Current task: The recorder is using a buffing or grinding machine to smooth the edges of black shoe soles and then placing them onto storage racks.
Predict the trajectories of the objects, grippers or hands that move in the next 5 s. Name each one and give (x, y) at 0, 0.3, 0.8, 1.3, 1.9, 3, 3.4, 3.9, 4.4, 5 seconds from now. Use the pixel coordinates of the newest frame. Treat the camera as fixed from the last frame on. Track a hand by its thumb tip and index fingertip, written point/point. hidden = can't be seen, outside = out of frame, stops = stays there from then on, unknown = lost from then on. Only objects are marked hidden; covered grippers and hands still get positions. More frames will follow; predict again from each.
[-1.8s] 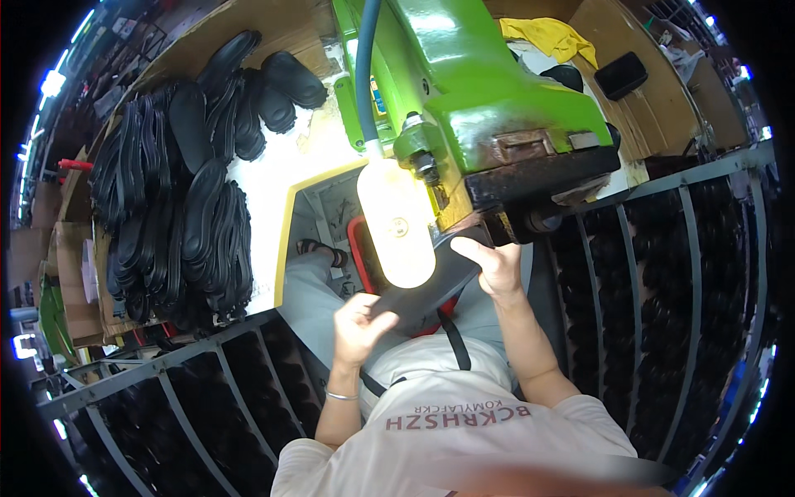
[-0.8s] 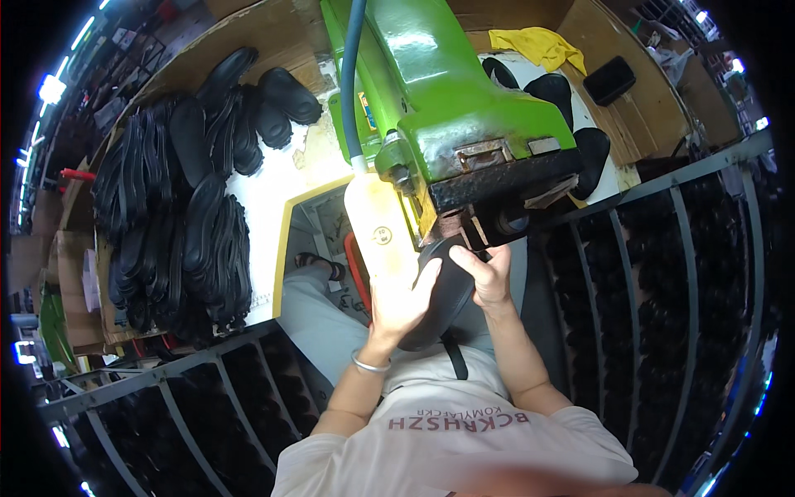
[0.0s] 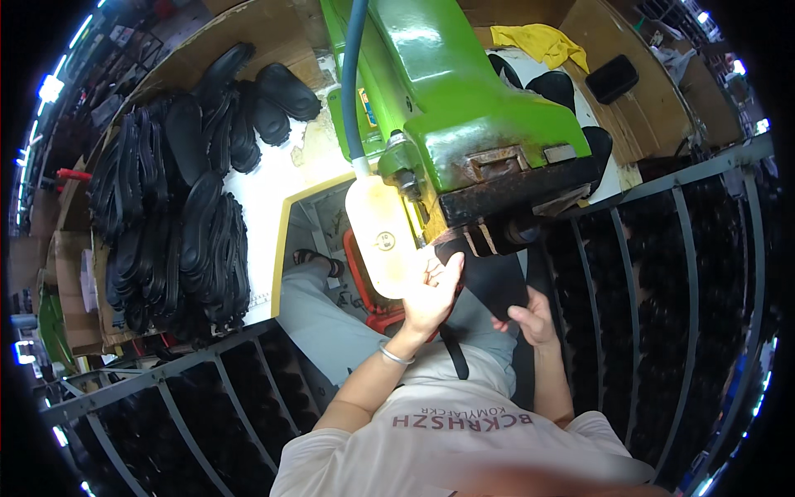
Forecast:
black shoe sole: (493, 278) (479, 285) (477, 286) (481, 271) (484, 262) (457, 268) (418, 292) (462, 287) (485, 256) (420, 298)
left hand: (459, 258)/(452, 252) (438, 259)/(433, 255) (458, 252)/(449, 246) (442, 259)/(433, 250) (430, 276)/(421, 262) (403, 278)/(390, 265) (387, 311)/(375, 307) (459, 256)/(451, 246) (439, 264)/(427, 251) (400, 321)/(387, 309)
right hand: (510, 312)/(502, 295) (498, 325)/(492, 307) (474, 328)/(467, 312) (499, 298)/(498, 288) (545, 235)/(540, 227) (515, 229)/(514, 218) (436, 254)/(445, 212) (455, 316)/(455, 294) (539, 227)/(542, 218) (437, 249)/(448, 225)

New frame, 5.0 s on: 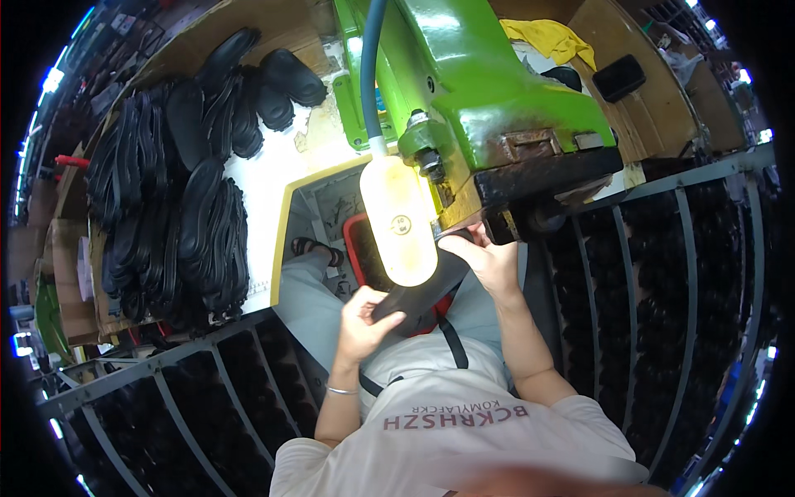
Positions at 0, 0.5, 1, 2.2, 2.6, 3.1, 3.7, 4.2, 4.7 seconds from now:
black shoe sole: (424, 288) (464, 272) (488, 265) (460, 271) (486, 276) (457, 282) (454, 255) (423, 273) (569, 77)
left hand: (402, 312)/(389, 299) (453, 242)/(446, 234) (432, 257)/(426, 247) (450, 256)/(441, 246) (445, 240)/(438, 242) (459, 277)/(453, 262) (423, 258)/(403, 238) (361, 309)/(353, 286) (530, 112)/(520, 107)
right hand: (443, 238)/(454, 215) (453, 306)/(458, 281) (532, 280)/(532, 269) (463, 293)/(459, 279) (510, 315)/(508, 301) (474, 268)/(476, 252) (522, 226)/(517, 222) (456, 251)/(458, 245) (560, 233)/(558, 233)

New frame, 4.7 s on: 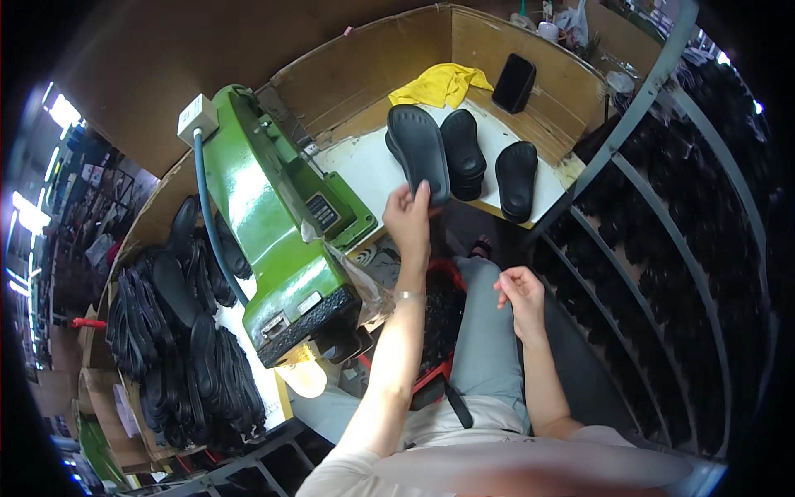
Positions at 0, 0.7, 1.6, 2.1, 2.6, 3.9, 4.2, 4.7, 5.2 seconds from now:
black shoe sole: (419, 149) (378, 163) stops
black shoe sole: (232, 246) (233, 234) (396, 385) (395, 374) (403, 345) (404, 361) (374, 354) (339, 390) (434, 322)
left hand: (424, 185)/(418, 183) (262, 231)/(246, 245) (402, 367)/(388, 345) (405, 334)/(406, 348) (396, 339)/(392, 338) (406, 353)/(394, 343) (384, 347)/(371, 338) (353, 396)/(341, 398) (395, 374)/(387, 362)
right hand: (503, 276)/(502, 277) (477, 298)/(478, 299) (442, 395)/(433, 371) (437, 399)/(428, 367) (481, 301)/(484, 284) (494, 343)/(494, 326) (453, 282)/(450, 266) (381, 346)/(379, 312) (493, 260)/(495, 244)

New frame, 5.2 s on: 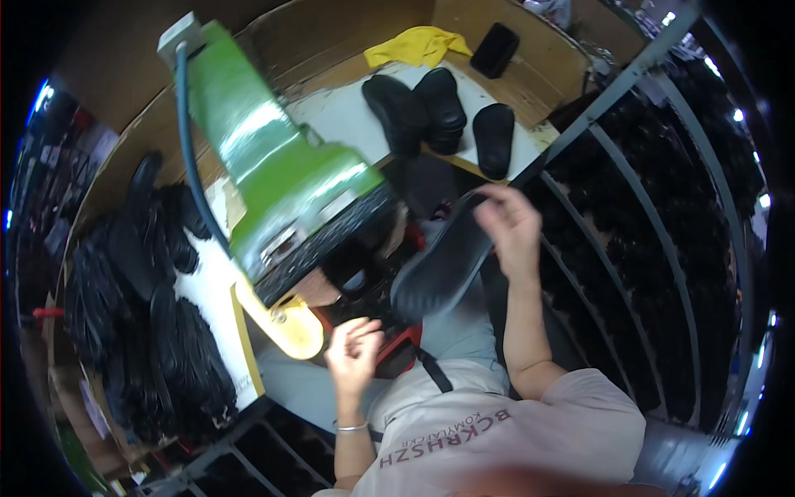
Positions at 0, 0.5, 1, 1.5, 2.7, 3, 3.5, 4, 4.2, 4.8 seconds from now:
black shoe sole: (443, 258) (490, 132) stops
black shoe sole: (171, 244) (169, 244) (167, 243) (277, 311) (416, 299) (407, 285) (364, 332) (400, 324) (422, 304) (351, 316)
left hand: (374, 335)/(364, 322) (237, 288)/(223, 282) (195, 247)/(176, 245) (286, 352)/(278, 344) (388, 293)/(383, 292) (372, 303)/(359, 293) (352, 353)/(344, 337) (374, 309)/(359, 296) (385, 308)/(366, 286) (320, 334)/(305, 317)
right hand: (480, 208)/(481, 193) (502, 152)/(516, 151) (478, 208)/(490, 192) (393, 269)/(372, 285) (460, 312)/(455, 286) (456, 256)/(456, 232) (377, 291)/(373, 267) (443, 349)/(435, 333) (480, 299)/(477, 280) (398, 265)/(393, 243)

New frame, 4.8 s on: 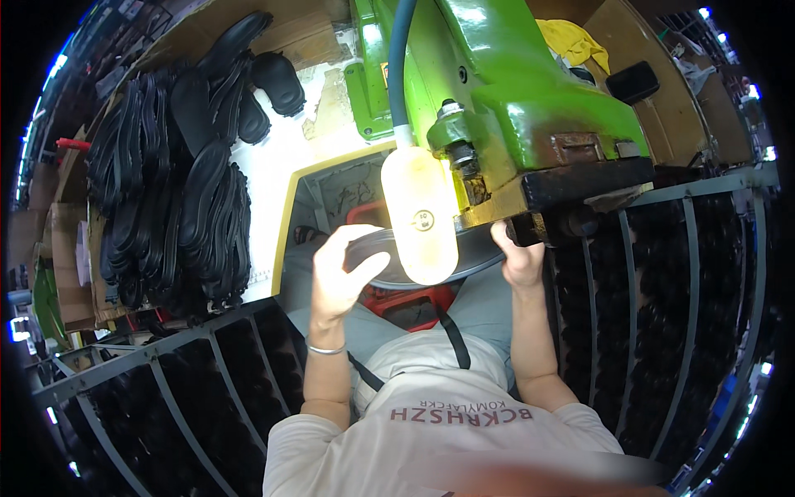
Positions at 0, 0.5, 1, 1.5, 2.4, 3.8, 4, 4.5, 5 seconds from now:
black shoe sole: (435, 255) (455, 290) (586, 207) (618, 155) (626, 156) stops
black shoe sole: (278, 83) (278, 83) (278, 83) (278, 83) (278, 83) (470, 276) (479, 275) (489, 242) (412, 278)
stack of black shoe soles: (584, 88) (584, 88) (584, 88) (584, 88) (559, 78) (556, 68) stops
left hand: (385, 259)/(376, 235) (455, 309)/(445, 294) (473, 294)/(472, 273) (437, 268)/(437, 260) (292, 112)/(268, 107) (478, 241)/(473, 241) (468, 253)/(466, 246) (446, 248)/(438, 228) (382, 305)/(380, 285)
right hand: (497, 227)/(501, 203) (450, 247)/(463, 221) (629, 224)/(631, 219) (612, 168)/(633, 180) (549, 92)/(553, 89) (465, 312)/(463, 289) (498, 313)/(500, 294) (546, 205)/(550, 171) (453, 235)/(462, 209)

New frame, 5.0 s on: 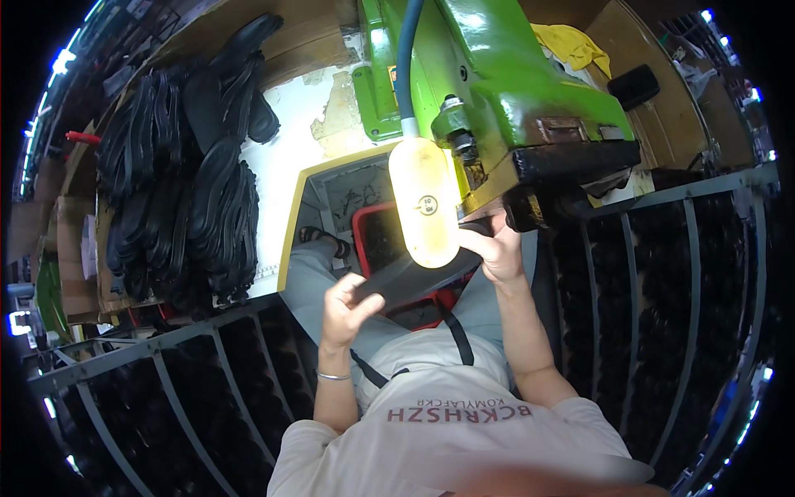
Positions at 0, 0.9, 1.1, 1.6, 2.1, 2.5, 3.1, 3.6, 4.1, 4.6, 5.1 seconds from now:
black shoe sole: (624, 156) (624, 156) (624, 156) (624, 156) (624, 156) (624, 156) (624, 156) (624, 156) (624, 156) (604, 137) (608, 129)
black shoe sole: (416, 273) (494, 250) (465, 249) (451, 274) (465, 242) (420, 267) (477, 247) (557, 173) (567, 118) stops
left hand: (386, 300)/(385, 280) (447, 254)/(441, 236) (412, 257)/(403, 241) (441, 302)/(433, 291) (414, 251)/(406, 237) (382, 278)/(370, 269) (425, 248)/(409, 243) (396, 256)/(397, 256) (409, 251)/(408, 256) (416, 243)/(416, 245) (420, 244)/(419, 250)
right hand: (457, 231)/(465, 206) (542, 228)/(545, 220) (504, 224)/(511, 195) (447, 243)/(472, 197) (521, 223)/(525, 209) (477, 243)/(483, 224) (532, 222)/(535, 211) (579, 213)/(572, 203) (568, 174)/(575, 169) (602, 148)/(619, 148) (595, 132)/(622, 122)

